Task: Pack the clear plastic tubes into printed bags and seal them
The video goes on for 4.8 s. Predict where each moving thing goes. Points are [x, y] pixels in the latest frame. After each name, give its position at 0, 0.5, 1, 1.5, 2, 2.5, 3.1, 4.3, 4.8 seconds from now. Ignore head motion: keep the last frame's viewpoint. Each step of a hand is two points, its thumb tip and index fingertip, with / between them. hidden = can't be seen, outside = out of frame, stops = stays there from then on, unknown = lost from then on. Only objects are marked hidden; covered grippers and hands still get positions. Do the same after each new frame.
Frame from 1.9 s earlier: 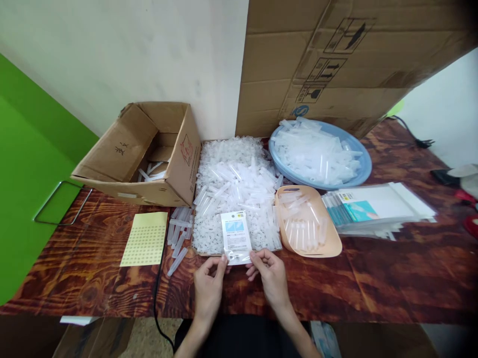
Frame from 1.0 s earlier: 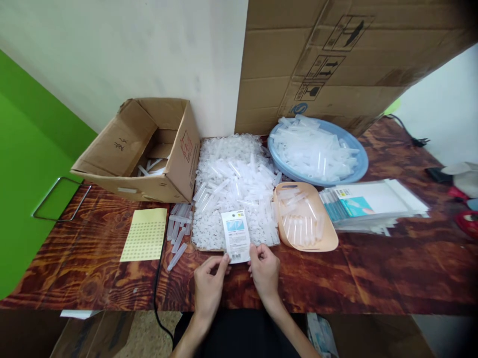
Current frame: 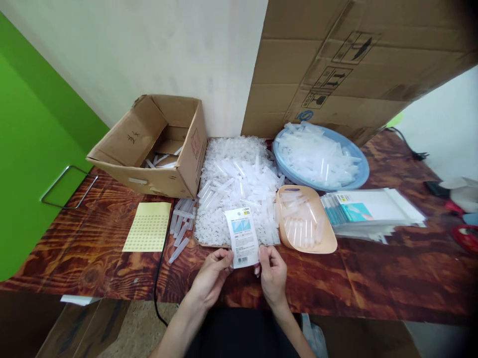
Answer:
printed plastic bag: [242, 238] [239, 237] [238, 239] [255, 249] [248, 243] [246, 285] [247, 289] [242, 301] [267, 287]
left hand: [234, 253]/[231, 257] [230, 255]/[225, 260] [229, 259]/[225, 265] [234, 251]/[238, 261] [239, 268]/[255, 260] [233, 250]/[233, 254] [238, 252]/[238, 260] [235, 251]/[237, 261] [243, 253]/[249, 228]
right hand: [261, 248]/[262, 265] [261, 246]/[258, 237] [263, 241]/[253, 252] [264, 240]/[262, 235] [262, 235]/[263, 242] [254, 242]/[248, 244] [242, 249]/[247, 261] [235, 253]/[248, 266] [280, 300]/[270, 280]

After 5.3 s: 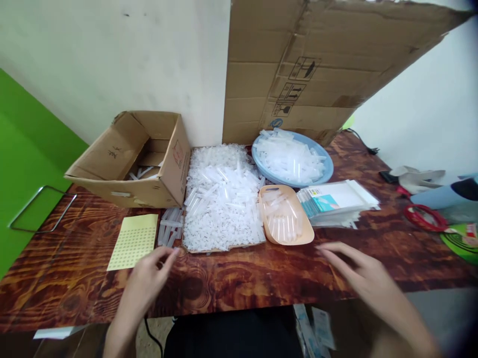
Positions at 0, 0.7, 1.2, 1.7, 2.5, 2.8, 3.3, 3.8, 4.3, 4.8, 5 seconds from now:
printed plastic bag: [339, 197] [339, 197] [334, 192] [263, 205] [202, 267] [204, 272] [207, 283] [224, 288] stops
small bunch of clear plastic tubes: hidden hidden [322, 204] [281, 247] [231, 242] [222, 248] [202, 285] [224, 295] stops
white adhesive backing strip: hidden hidden hidden hidden [223, 232] [231, 239] [238, 255] [257, 283] stops
left hand: [180, 252]/[179, 256] [212, 255]/[212, 255] [211, 256]/[215, 256] [196, 241]/[215, 244] [195, 258]/[200, 264] [197, 254]/[199, 267] [206, 269]/[206, 271] [217, 264]/[218, 258] [218, 211]/[216, 205] [213, 230]/[211, 231] [213, 234]/[212, 235]
right hand: [326, 253]/[320, 252] [269, 221]/[277, 229] [317, 205]/[313, 200] [274, 230]/[265, 218] [236, 244]/[228, 242] [229, 240]/[236, 233] [228, 259]/[221, 270] [227, 232]/[224, 233] [232, 227]/[237, 235] [228, 222]/[228, 217] [223, 230]/[229, 230]

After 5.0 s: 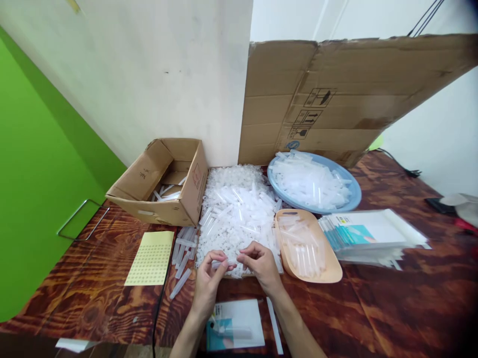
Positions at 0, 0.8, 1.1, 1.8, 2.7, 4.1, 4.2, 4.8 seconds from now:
small bunch of clear plastic tubes: [226, 264] [220, 269] [198, 269] [196, 269] [203, 271] [223, 264] stops
left hand: [226, 260]/[225, 261] [219, 266]/[220, 269] [206, 264]/[200, 266] [198, 258]/[200, 258] [204, 253]/[206, 254] [231, 263]/[228, 252] [232, 267]/[230, 256] [231, 266]/[228, 256]
right hand: [236, 257]/[242, 257] [225, 266]/[233, 271] [222, 231]/[225, 233] [227, 234]/[225, 235] [228, 233]/[228, 232] [235, 257]/[232, 255] [237, 250]/[237, 266] [236, 263]/[233, 253]

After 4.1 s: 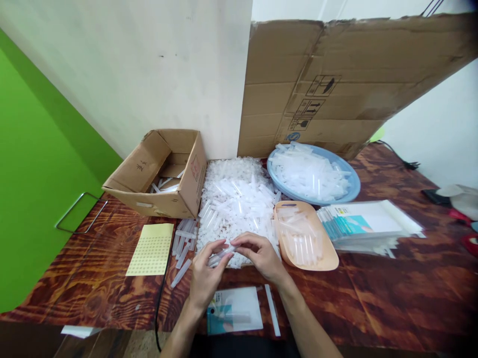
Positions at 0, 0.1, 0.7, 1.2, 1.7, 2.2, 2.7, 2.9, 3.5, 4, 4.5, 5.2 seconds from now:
printed plastic bag: [235, 310] [235, 310] [235, 310] [235, 310] [235, 310] [235, 310] [233, 309] [225, 294] [224, 283] [226, 280] [240, 270] [243, 287]
small bunch of clear plastic tubes: [235, 318] [235, 318] [235, 318] [235, 318] [235, 318] [234, 318] [233, 318] [226, 305] hidden hidden hidden hidden
small bunch of clear plastic tubes: [222, 255] [225, 256] [226, 255] [233, 263] [240, 265] [243, 274] [271, 264] [269, 266] [231, 272] hidden hidden hidden
white adhesive backing strip: [272, 310] [272, 310] [272, 310] [272, 310] [272, 310] [271, 308] [270, 306] [253, 280] [253, 255] [259, 256] [263, 259] [269, 262]
left hand: [230, 253]/[227, 242] [232, 257]/[229, 246] [230, 256]/[227, 246] [234, 267]/[241, 258] [232, 263]/[240, 264] [234, 279]/[238, 273] [226, 322]/[222, 304] [221, 308]/[216, 294] [221, 295]/[212, 279] [218, 271]/[215, 278] [230, 282]/[243, 269] [230, 289]/[231, 277]
right hand: [234, 248]/[231, 246] [236, 241]/[237, 256] [235, 253]/[232, 244] [240, 253]/[245, 273] [249, 265]/[243, 263] [243, 278]/[237, 273] [268, 266]/[258, 256] [274, 267]/[275, 257] [248, 258]/[237, 267] [251, 265]/[238, 265] [247, 244]/[244, 244] [263, 273]/[260, 267]

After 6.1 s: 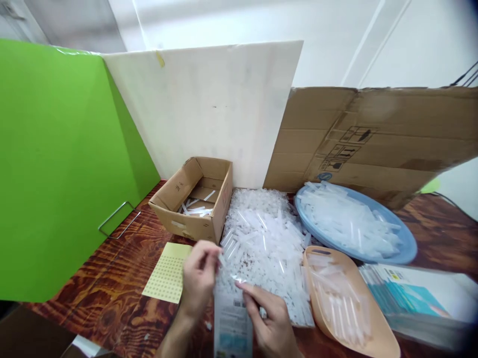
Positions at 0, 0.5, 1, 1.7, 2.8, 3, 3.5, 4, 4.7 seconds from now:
printed plastic bag: [234, 323] [264, 305] [248, 295] [256, 278] [258, 295] [258, 294] [257, 292] [255, 294] [253, 298]
left hand: [216, 249]/[221, 256] [194, 191]/[196, 189] [241, 284]/[244, 271] [235, 285]/[241, 286] [240, 323]/[242, 328] [244, 322]/[240, 332] [245, 321]/[241, 326] [244, 325]/[242, 332] [244, 326]/[243, 336]
right hand: [245, 297]/[234, 285] [279, 272]/[271, 260] [265, 294]/[256, 289] [282, 285]/[274, 274] [271, 312]/[268, 314] [271, 311]/[268, 315] [274, 336]/[274, 329] [273, 322]/[274, 338] [270, 323]/[274, 342]

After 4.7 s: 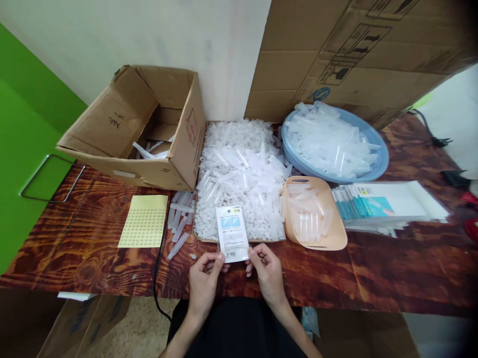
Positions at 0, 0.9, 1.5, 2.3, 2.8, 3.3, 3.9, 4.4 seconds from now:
printed plastic bag: [232, 234] [233, 236] [236, 239] [244, 253] [312, 298] hidden hidden hidden
left hand: [224, 255]/[224, 261] [217, 250]/[220, 261] [233, 262]/[223, 270] [241, 280]/[230, 284] [278, 292]/[278, 303] [196, 259]/[199, 253] [238, 255]/[242, 251] [235, 256]/[243, 252]
right hand: [249, 249]/[252, 259] [249, 245]/[252, 262] [245, 261]/[253, 240] [266, 262]/[262, 262] [327, 287]/[303, 263] [353, 247]/[342, 238] [298, 211]/[295, 211] [302, 233]/[297, 227]

